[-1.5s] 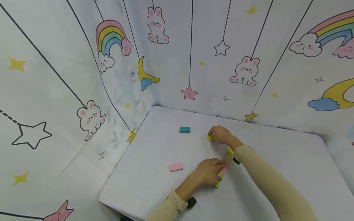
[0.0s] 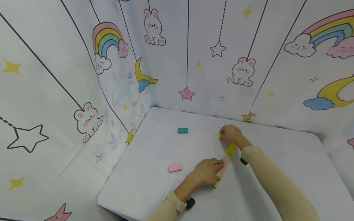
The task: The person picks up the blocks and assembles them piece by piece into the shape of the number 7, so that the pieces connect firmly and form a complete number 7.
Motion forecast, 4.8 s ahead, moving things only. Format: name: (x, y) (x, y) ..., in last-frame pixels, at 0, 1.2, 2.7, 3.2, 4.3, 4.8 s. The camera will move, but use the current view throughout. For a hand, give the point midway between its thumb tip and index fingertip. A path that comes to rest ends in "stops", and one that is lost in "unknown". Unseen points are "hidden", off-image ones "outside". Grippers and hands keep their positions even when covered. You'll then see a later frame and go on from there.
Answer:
yellow block: (220, 136) (233, 142) stops
right hand: (222, 137) (232, 135) (238, 137) stops

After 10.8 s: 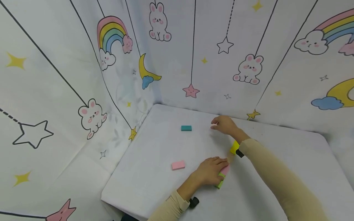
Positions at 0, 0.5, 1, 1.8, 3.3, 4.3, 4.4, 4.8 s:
teal block: (186, 128) (186, 128) (186, 128) (186, 129) (201, 130) (210, 130) (212, 131) (215, 131)
right hand: (213, 126) (199, 126) (192, 127) (191, 129) (206, 131) (216, 133) (217, 133) (220, 133)

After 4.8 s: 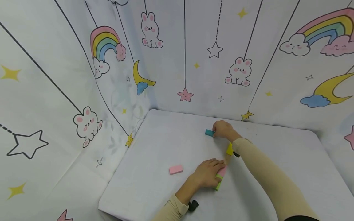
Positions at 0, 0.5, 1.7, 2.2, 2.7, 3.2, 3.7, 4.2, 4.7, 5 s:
teal block: (210, 133) (213, 133) (219, 133) (221, 134) (222, 134) (223, 134) stops
right hand: (215, 135) (218, 135) (225, 136) (226, 136) (229, 137) (230, 137) stops

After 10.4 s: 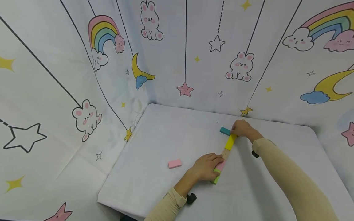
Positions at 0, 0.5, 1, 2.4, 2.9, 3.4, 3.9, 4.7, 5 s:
right hand: (234, 133) (233, 134) (233, 134) (232, 133) (220, 129) (203, 131) (193, 135) (180, 149) (177, 154)

